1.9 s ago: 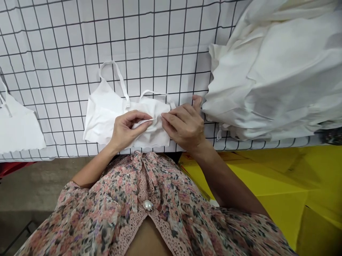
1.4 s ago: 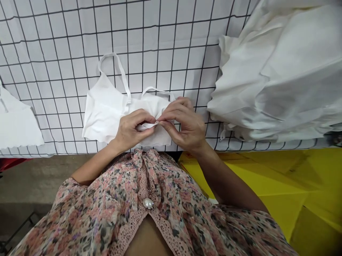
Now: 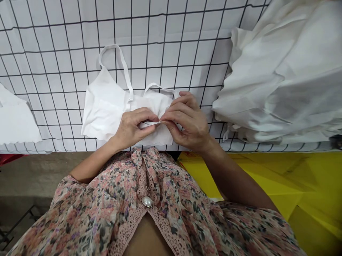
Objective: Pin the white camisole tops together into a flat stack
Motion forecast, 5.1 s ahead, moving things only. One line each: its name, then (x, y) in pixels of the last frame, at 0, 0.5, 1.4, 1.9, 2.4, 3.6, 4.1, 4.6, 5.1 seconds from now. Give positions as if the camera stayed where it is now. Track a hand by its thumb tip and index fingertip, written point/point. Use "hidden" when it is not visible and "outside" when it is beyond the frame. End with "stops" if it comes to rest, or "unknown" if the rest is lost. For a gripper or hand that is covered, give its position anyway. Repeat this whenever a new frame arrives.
white camisole top: (127, 114) (127, 114) (126, 115) (132, 111) (103, 103) outside stops
left hand: (155, 123)/(157, 125) (153, 123)/(159, 125) (153, 114)/(147, 109) (86, 115)/(72, 104) (5, 102)/outside (26, 113)/(3, 97) (234, 89)/(258, 74) unknown
right hand: (160, 122)/(159, 123) (162, 122)/(158, 124) (170, 46)/(175, 53) (164, 128)/(178, 115) (118, 108)/(127, 75) (304, 102)/(287, 79) outside unknown

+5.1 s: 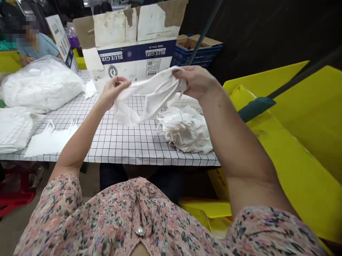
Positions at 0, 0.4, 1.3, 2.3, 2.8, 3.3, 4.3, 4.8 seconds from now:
white camisole top: (149, 96) (144, 111) (143, 116) (140, 104) (144, 86) (144, 86) (137, 93) (139, 65)
left hand: (128, 85)/(126, 84) (120, 106)/(122, 112) unknown

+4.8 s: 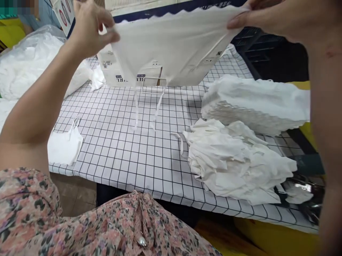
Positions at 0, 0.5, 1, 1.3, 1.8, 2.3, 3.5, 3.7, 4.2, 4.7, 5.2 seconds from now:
white camisole top: (171, 46) (149, 122) (145, 158) (147, 160) (147, 162) (148, 160) (145, 164) (144, 164) (148, 163) (149, 166) (147, 167)
left hand: (120, 40)/(113, 37) (115, 120)/(116, 125) (110, 168)/(113, 167) (115, 166)/(119, 163) (124, 158)/(123, 154) (128, 163)/(130, 152) (129, 104)/(127, 111) (131, 116)/(129, 119) (136, 154)/(133, 149) (141, 154)/(138, 156) (141, 154)/(138, 156)
right hand: (217, 26)/(230, 27) (182, 128)/(183, 134) (177, 190)/(171, 185) (168, 184)/(168, 176) (169, 181)/(168, 166) (162, 182)/(164, 163) (128, 105)/(128, 111) (129, 115)/(126, 115) (139, 139)/(138, 141) (139, 150)/(141, 153) (140, 150)/(141, 154)

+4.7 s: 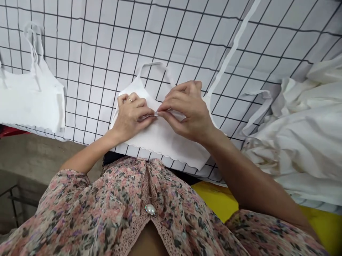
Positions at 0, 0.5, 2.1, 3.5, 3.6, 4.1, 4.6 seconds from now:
white camisole top: (166, 134) (163, 134) (152, 125) (178, 147) (178, 148) (167, 131) (161, 128)
left hand: (156, 115)/(151, 117) (158, 116)/(151, 117) (227, 13)/(214, 25) (336, 98)/(242, 106) (316, 119)/(235, 111) (187, 117)/(191, 111) (188, 123)/(180, 119)
right hand: (157, 112)/(157, 115) (158, 111)/(158, 117) (216, 10)/(234, 4) (274, 87)/(242, 91) (254, 99)/(227, 91) (220, 111)/(218, 115) (204, 117)/(199, 119)

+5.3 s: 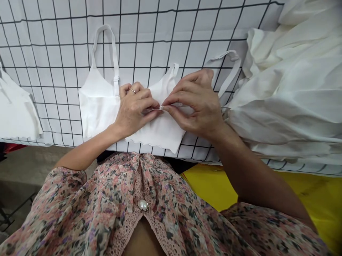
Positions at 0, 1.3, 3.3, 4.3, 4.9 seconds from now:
white camisole top: (136, 119) outside stops
left hand: (164, 107)/(152, 110) (123, 131)/(120, 100) (58, 92)/(56, 81) unknown
right hand: (162, 105)/(162, 109) (146, 127)/(140, 93) (198, 147)/(185, 139) unknown

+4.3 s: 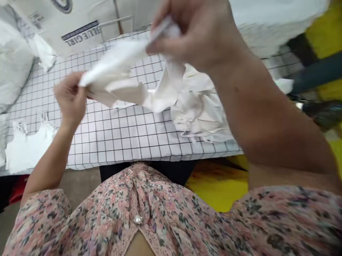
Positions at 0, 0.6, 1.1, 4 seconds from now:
white camisole top: (131, 75) (142, 132) (110, 128) (115, 95)
left hand: (93, 82)/(93, 87) (118, 131)/(117, 130) (92, 133)/(89, 132) (67, 85)/(62, 83)
right hand: (145, 53)/(147, 43) (164, 122)/(166, 104) (143, 118)/(145, 119) (100, 62)/(109, 58)

